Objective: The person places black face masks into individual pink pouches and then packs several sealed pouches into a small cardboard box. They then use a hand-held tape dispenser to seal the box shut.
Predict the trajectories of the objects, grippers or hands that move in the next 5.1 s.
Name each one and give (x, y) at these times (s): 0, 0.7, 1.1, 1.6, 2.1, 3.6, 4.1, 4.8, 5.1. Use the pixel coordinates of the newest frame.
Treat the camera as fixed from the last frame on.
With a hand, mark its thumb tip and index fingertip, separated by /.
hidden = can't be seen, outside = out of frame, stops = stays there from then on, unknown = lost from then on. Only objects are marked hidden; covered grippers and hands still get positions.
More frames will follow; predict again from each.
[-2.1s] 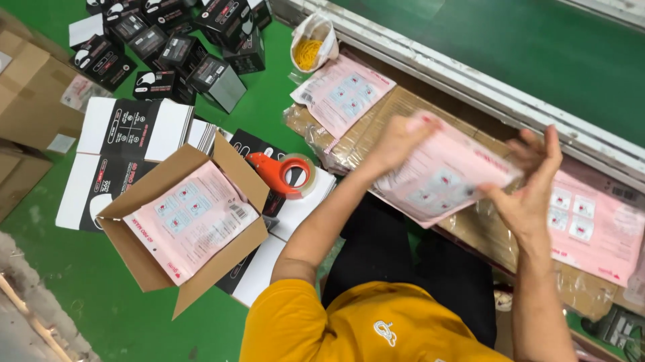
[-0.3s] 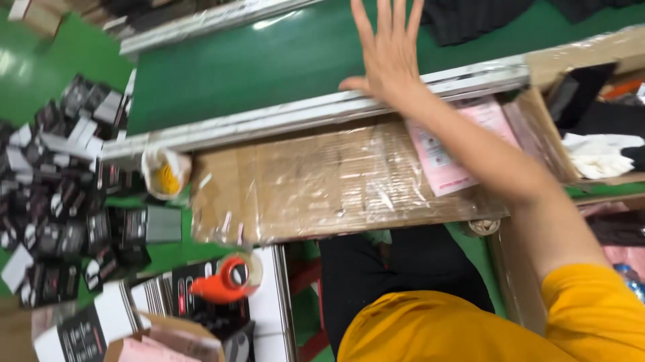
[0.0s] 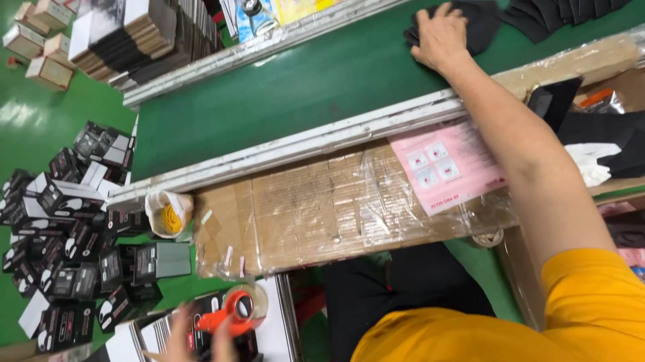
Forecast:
stack of black masks: (459, 27) (368, 215) (369, 205) (414, 215) (375, 202) (535, 175) (491, 183) hidden hidden
pink mask pouch: (448, 166) (448, 166) (448, 166) (448, 166) (448, 166) (476, 163) (462, 195) (418, 219) (408, 213)
right hand: (410, 50)/(424, 10) (382, 235)/(370, 178) (375, 219)/(377, 191) (419, 188)/(411, 182) (397, 191)/(399, 174) (516, 181)/(529, 166) (492, 202)/(497, 191) (436, 220)/(430, 199) (423, 199)/(431, 199)

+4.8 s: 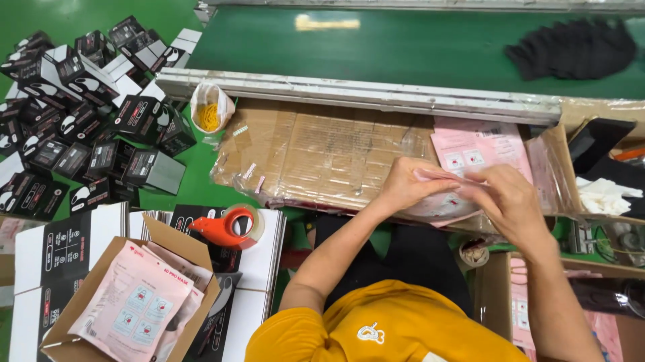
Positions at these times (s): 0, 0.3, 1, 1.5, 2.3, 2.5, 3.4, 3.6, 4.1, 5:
pink mask pouch: (445, 196) (435, 190) (294, 148) (294, 137) stops
stack of black masks: (571, 50) (571, 50) (571, 50) (402, 102) (402, 160) (401, 163) outside (620, 216) (575, 169) (544, 166)
pink mask pouch: (482, 151) (482, 151) (482, 151) (482, 151) (482, 151) (482, 151) (504, 151) (501, 152) (500, 134) (528, 183)
left hand: (453, 189)/(454, 177) (447, 172)/(446, 169) (270, 113)/(249, 112) (381, 144)/(341, 72) (400, 189)/(365, 130) (402, 187)/(374, 130) (521, 191)/(518, 186) (504, 197)/(502, 193) (506, 145)/(506, 140) (513, 166)/(520, 110)
right hand: (470, 192)/(473, 171) (461, 174)/(469, 176) (457, 50)/outside (422, 112)/(407, 94) (401, 178)/(414, 144) (400, 177)/(409, 151) (616, 206)/outside (585, 234)/(619, 217) (550, 181)/(587, 165) (549, 184)/(559, 153)

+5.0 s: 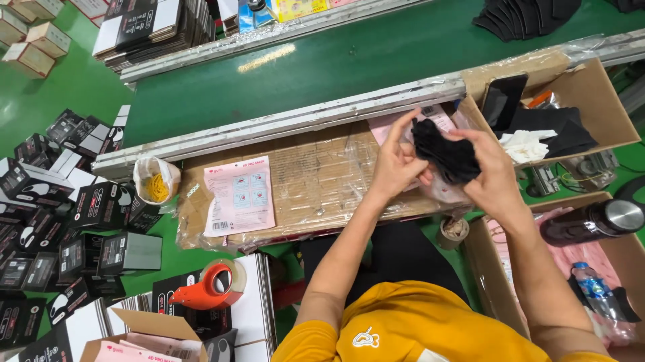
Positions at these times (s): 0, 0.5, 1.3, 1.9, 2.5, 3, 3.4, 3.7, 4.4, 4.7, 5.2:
stack of black masks: (445, 153) (441, 174) hidden hidden hidden hidden hidden hidden hidden hidden hidden
pink mask pouch: (435, 173) (419, 182) (390, 180) (273, 175) (260, 178) stops
stack of black masks: (526, 17) (526, 17) (526, 17) (526, 17) (412, 25) (332, 166) (344, 175) (376, 176) (531, 142) (472, 175) (438, 158)
pink mask pouch: hidden (408, 135) (408, 135) (408, 135) (408, 135) (408, 135) (408, 135) (408, 135) (397, 145) (396, 154) (389, 148)
left hand: (422, 159)/(411, 109) (402, 169)/(393, 136) (383, 166)/(382, 157) (274, 176)/(261, 166) (307, 171)/(294, 157) (332, 183)/(306, 145) (343, 186)/(327, 147) (365, 190)/(376, 163) (439, 176)/(437, 162) (436, 172)/(437, 161) (418, 155)/(412, 116)
right hand: (457, 166)/(454, 137) (451, 187)/(440, 160) (392, 163)/(401, 157) (294, 151)/(291, 143) (379, 38)/(382, 21) (341, 182)/(339, 109) (340, 185)/(336, 141) (372, 198)/(364, 147) (504, 155)/(521, 135) (460, 179)/(466, 170) (436, 162)/(428, 138)

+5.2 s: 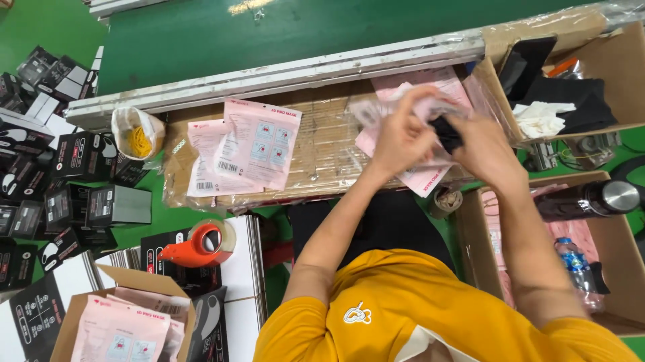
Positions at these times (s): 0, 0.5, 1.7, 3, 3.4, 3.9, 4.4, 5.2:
pink mask pouch: (121, 332) (121, 332) (121, 332) outside outside stops
stack of black masks: (448, 133) (408, 127) hidden hidden hidden hidden hidden hidden
pink mask pouch: (401, 121) (391, 150) (291, 179) (110, 250) stops
black printed cardboard box: (123, 322) (123, 322) (123, 322) (117, 342) (113, 345) (122, 336) (119, 347) (128, 329)
left hand: (432, 132)/(432, 87) (403, 146)/(403, 117) (298, 135)/(304, 143) (180, 324)/(146, 299) (151, 338)/(89, 337) outside (162, 353)/(123, 351) (155, 332)/(112, 359)
right hand: (449, 140)/(444, 113) (431, 148)/(424, 129) (321, 140)/(330, 131) (139, 294)/(109, 286) (156, 315)/(91, 328) (171, 304)/(138, 334) (165, 315)/(132, 341) (136, 313)/(113, 299)

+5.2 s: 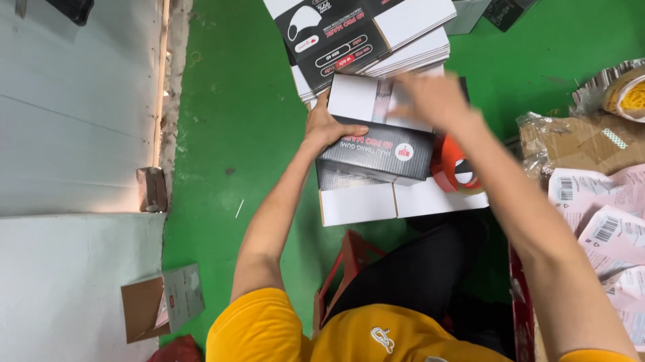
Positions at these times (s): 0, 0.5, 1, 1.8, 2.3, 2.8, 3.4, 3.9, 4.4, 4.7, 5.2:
black printed cardboard box: (381, 128) (373, 128) (378, 130) (405, 172) (401, 172) (394, 160) (391, 153) (401, 137) (419, 148) (425, 157) (585, 66)
orange tape dispenser: (457, 164) (450, 147) (469, 144) (439, 154) (432, 152) (422, 151) (419, 145) (480, 249) (467, 254) (501, 276) (520, 259)
left hand: (363, 132)/(327, 85) (344, 111)/(330, 91) (340, 100)/(322, 85) (404, 79)/(400, 96) (397, 96)/(397, 96) (376, 91)/(367, 94) (360, 91)/(368, 88) (356, 91)/(359, 84) (400, 156)/(425, 123) (397, 178)/(416, 135) (515, 46)/(522, 27)
right hand: (387, 116)/(397, 79) (444, 140)/(459, 118) (460, 171)/(477, 165) (459, 183)/(449, 166) (449, 178)/(441, 165) (439, 156)/(434, 153) (431, 146)/(426, 146) (492, 278)/(491, 262) (453, 256)/(463, 240) (489, 288)/(500, 267) (501, 285)/(512, 265)

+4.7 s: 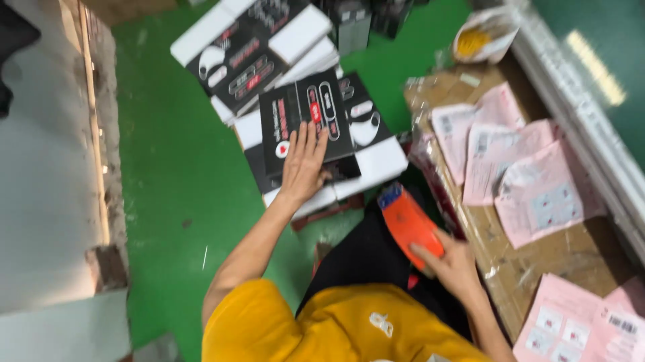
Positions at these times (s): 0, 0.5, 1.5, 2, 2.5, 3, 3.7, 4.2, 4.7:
black printed cardboard box: (305, 126) (382, 35) hidden hidden hidden hidden hidden hidden hidden
orange tape dispenser: (411, 227) (420, 206) (371, 141) (312, 143) (312, 143) (312, 143) (312, 143) (357, 153) (342, 121)
black and white cardboard box: (250, 48) (250, 48) (277, 118) (298, 141) (306, 131) (297, 153) (291, 145) (296, 150) (307, 147)
left hand: (320, 171)/(324, 129) (377, 47)/(378, 33) (249, 111)/(242, 114) (290, 158)/(296, 136) (250, 140)/(250, 135) (288, 180)/(280, 141) (260, 129)/(208, 99) (261, 130)/(233, 107) (272, 127)/(248, 99)
right hand: (415, 249)/(422, 230) (422, 242)/(428, 224) (355, 167)/(366, 151) (311, 44)/(342, 19) (355, 89)/(353, 60) (304, 163)/(304, 145) (322, 150)/(318, 133) (355, 183)/(358, 165) (413, 113)/(404, 120)

